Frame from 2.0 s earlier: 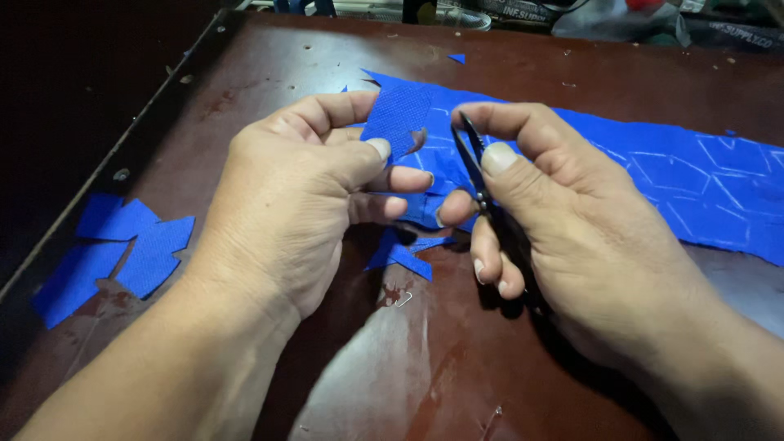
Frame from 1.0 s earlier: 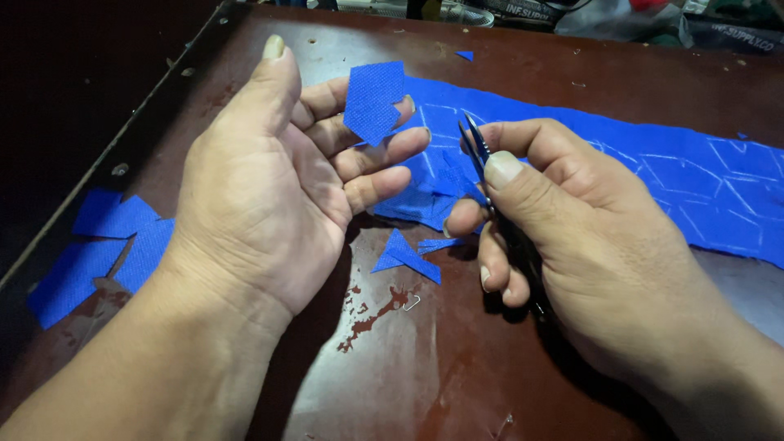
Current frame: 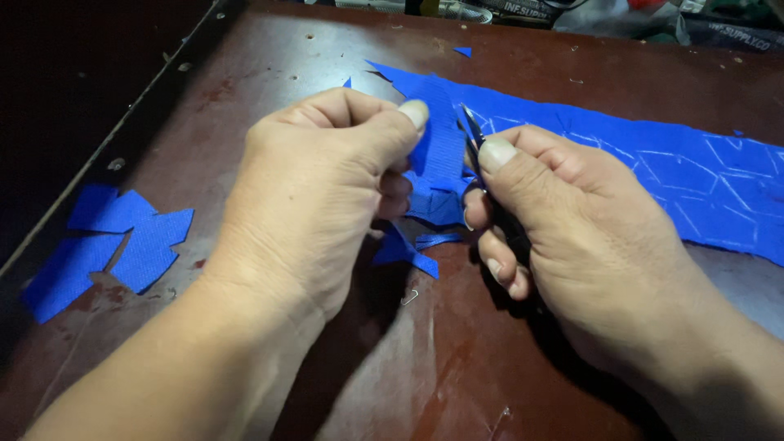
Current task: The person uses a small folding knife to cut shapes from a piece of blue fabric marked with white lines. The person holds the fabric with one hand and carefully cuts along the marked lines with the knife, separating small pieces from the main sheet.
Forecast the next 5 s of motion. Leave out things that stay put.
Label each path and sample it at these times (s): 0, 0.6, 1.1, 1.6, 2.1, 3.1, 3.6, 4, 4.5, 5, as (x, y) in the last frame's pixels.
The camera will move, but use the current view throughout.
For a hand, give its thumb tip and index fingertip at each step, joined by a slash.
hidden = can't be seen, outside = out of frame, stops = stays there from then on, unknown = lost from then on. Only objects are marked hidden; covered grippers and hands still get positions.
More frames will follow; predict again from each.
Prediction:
black thread snips: (500, 208) (498, 206) (495, 208) (499, 211) (499, 208) (496, 211) (497, 211) (511, 203) (507, 220) (487, 226)
small notched blue fabric piece: (439, 137) (449, 149) (454, 153) (454, 153) (455, 153) (454, 158) (461, 168) (436, 144) (281, 97) (152, 200)
left hand: (422, 105)/(395, 148) (436, 122)/(410, 163) (445, 124)/(420, 161) (442, 126)/(417, 165) (443, 124)/(418, 161) (444, 131)/(423, 165) (452, 147)/(430, 184) (422, 118)/(399, 158) (275, 103)/(242, 100) (86, 192)/(94, 193)
right hand: (483, 141)/(474, 192) (485, 143)/(483, 200) (482, 144)/(483, 193) (483, 144)/(487, 202) (485, 145)/(486, 193) (479, 143)/(483, 192) (480, 143)/(490, 200) (498, 130)/(476, 161) (487, 141)/(452, 154) (466, 164)/(441, 170)

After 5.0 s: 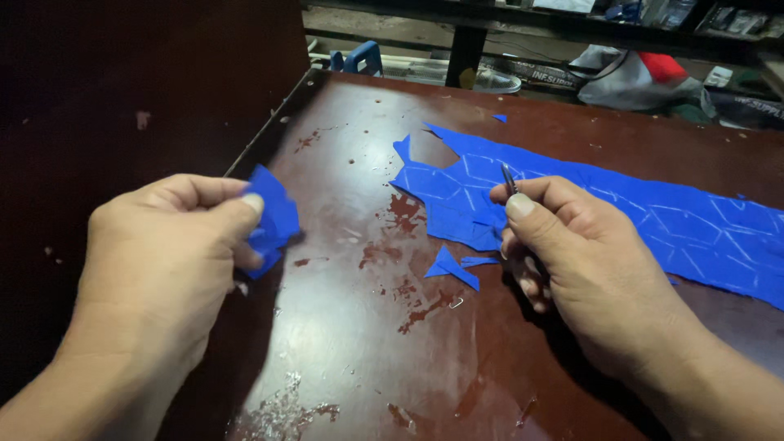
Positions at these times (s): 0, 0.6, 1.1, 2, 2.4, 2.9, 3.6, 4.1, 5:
black thread snips: (524, 245) (529, 242) (621, 185) (588, 195) (586, 190) (645, 165) (690, 144) (600, 219) (543, 260)
long blue fabric strip with white markings: (625, 206) (625, 206) (625, 206) (545, 201) (538, 186) (551, 211) (550, 209) (542, 192) (563, 183)
small notched blue fabric piece: (272, 211) (287, 204) stops
left hand: (255, 198)/(258, 200) (363, 261)/(338, 246) (412, 243)/(402, 229) (413, 188)/(434, 168) (415, 154)/(431, 134) (395, 171)/(408, 170) (439, 154)/(429, 162) (457, 146)/(444, 141) (467, 157)/(444, 157)
right hand: (511, 199)/(490, 203) (514, 194)/(492, 197) (578, 166)/(574, 157) (560, 208)/(558, 182) (570, 204)/(562, 177) (625, 171)/(615, 173) (668, 152)/(649, 131) (606, 171)/(566, 174) (547, 201)/(475, 232)

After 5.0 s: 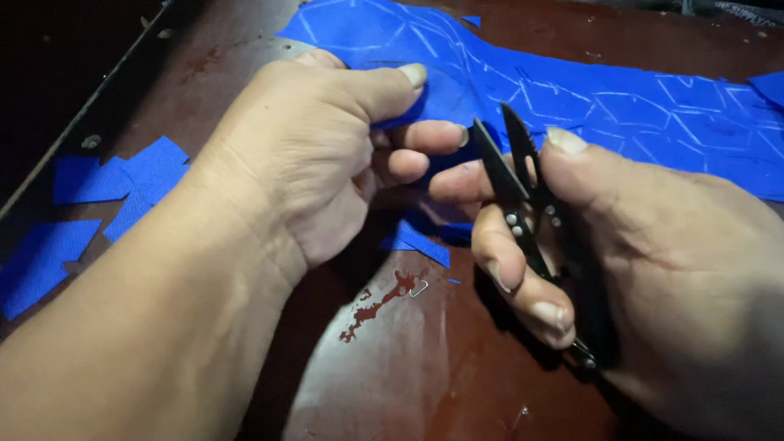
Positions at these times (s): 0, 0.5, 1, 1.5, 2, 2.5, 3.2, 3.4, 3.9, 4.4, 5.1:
black thread snips: (543, 233) (528, 242) (524, 230) (514, 229) (516, 236) (513, 233) (518, 229) (520, 228) (518, 231) stops
long blue fabric strip with white markings: (564, 108) (571, 100) (588, 99) (576, 99) (572, 103) (566, 100) (570, 89) (573, 91) (566, 94) stops
left hand: (423, 75)/(389, 77) (435, 89)/(390, 87) (450, 105)/(398, 96) (458, 120)/(425, 125) (467, 112)/(420, 110) (464, 115)/(447, 127) (476, 133)/(444, 152) (465, 129)/(445, 142) (460, 131)/(445, 162) (457, 140)/(446, 164) (455, 143)/(435, 164)
right hand: (551, 140)/(439, 194) (508, 147)/(453, 193) (506, 132)/(459, 177) (497, 138)/(459, 181) (495, 143)/(465, 180) (499, 134)/(454, 182) (501, 133)/(481, 227) (501, 137)/(470, 189) (498, 139)/(460, 186) (495, 142)/(488, 222) (484, 141)/(490, 227)

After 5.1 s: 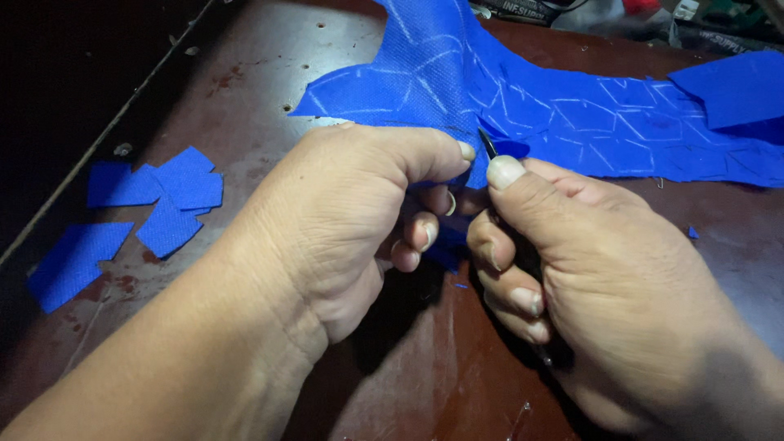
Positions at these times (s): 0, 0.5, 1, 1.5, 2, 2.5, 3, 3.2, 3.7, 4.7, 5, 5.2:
black thread snips: (518, 241) (612, 195) (520, 171) (577, 72) (604, 138) (536, 186) (544, 217) (541, 213) (517, 219) (513, 211) stops
long blue fabric strip with white markings: (557, 116) (494, 127) (565, 130) (527, 192) (557, 120) (488, 225) (472, 220) (468, 220) (528, 115) (528, 107) stops
left hand: (464, 160)/(447, 178) (422, 159)/(410, 150) (418, 140)/(402, 116) (428, 145)/(441, 114) (444, 117)/(442, 105) (428, 97)/(422, 96) (434, 86)/(425, 95) (432, 93)/(423, 88) (423, 81)/(425, 95) (443, 93)/(430, 114) (455, 116)/(434, 126) (455, 123)/(452, 129)
right hand: (489, 158)/(494, 235) (585, 106)/(523, 164) (503, 189)/(509, 217) (569, 90)/(534, 122) (581, 142)/(551, 159) (508, 112)/(470, 163) (518, 139)/(453, 193) (512, 138)/(448, 191) (494, 151)/(435, 191) (484, 140)/(438, 182) (491, 134)/(450, 183) (496, 132)/(450, 176)

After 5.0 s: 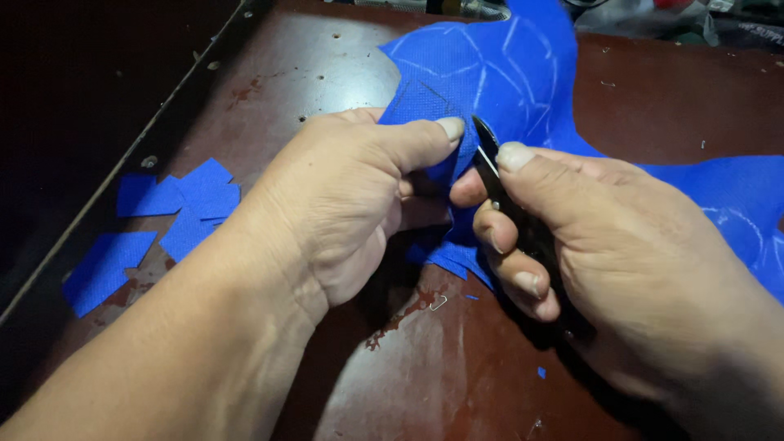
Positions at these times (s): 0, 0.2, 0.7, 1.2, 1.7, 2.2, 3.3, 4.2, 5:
black thread snips: (524, 220) (526, 220) (528, 225) (530, 223) (534, 228) (543, 237) (562, 188) (538, 217) (536, 205)
long blue fabric strip with white markings: (539, 120) (537, 119) (536, 125) (530, 125) (529, 131) (489, 144) (495, 212) (472, 261) (490, 262)
left hand: (463, 128)/(442, 138) (463, 134)/(460, 141) (463, 136)/(457, 149) (476, 148)/(473, 161) (461, 114)/(418, 139) (428, 133)/(378, 137) (446, 110)/(441, 119) (455, 91)/(445, 117) (460, 128)/(445, 150)
right hand: (501, 146)/(459, 194) (506, 143)/(459, 186) (499, 149)/(467, 195) (500, 154)/(476, 206) (498, 149)/(511, 226) (526, 154)/(489, 206) (551, 113)/(504, 146) (507, 140)/(466, 200) (511, 140)/(503, 191)

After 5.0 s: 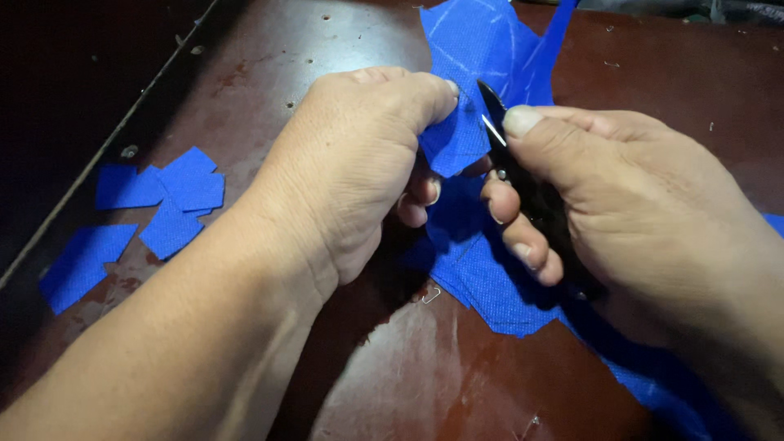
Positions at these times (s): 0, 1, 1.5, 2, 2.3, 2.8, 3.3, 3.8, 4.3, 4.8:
black thread snips: (534, 190) (537, 187) (539, 189) (540, 195) (542, 197) (548, 189) (555, 185) (551, 181) (559, 183) (558, 176)
long blue fabric strip with white markings: (484, 251) (492, 250) (494, 249) (493, 252) (493, 249) (501, 251) (506, 250) (512, 254) (518, 245) (521, 244)
left hand: (451, 108)/(435, 132) (476, 103)/(465, 140) (481, 98)/(455, 144) (473, 104)/(447, 143) (484, 112)/(450, 147) (478, 99)/(466, 130) (478, 117)/(479, 97) (494, 125)/(490, 99) (490, 110)/(459, 89) (484, 115)/(472, 128)
right hand: (507, 121)/(499, 176) (506, 120)/(519, 180) (505, 120)/(526, 178) (503, 123)/(527, 196) (505, 123)/(522, 184) (514, 112)/(530, 199) (522, 111)/(519, 203) (510, 109)/(529, 199) (511, 121)/(507, 171) (522, 116)/(528, 185)

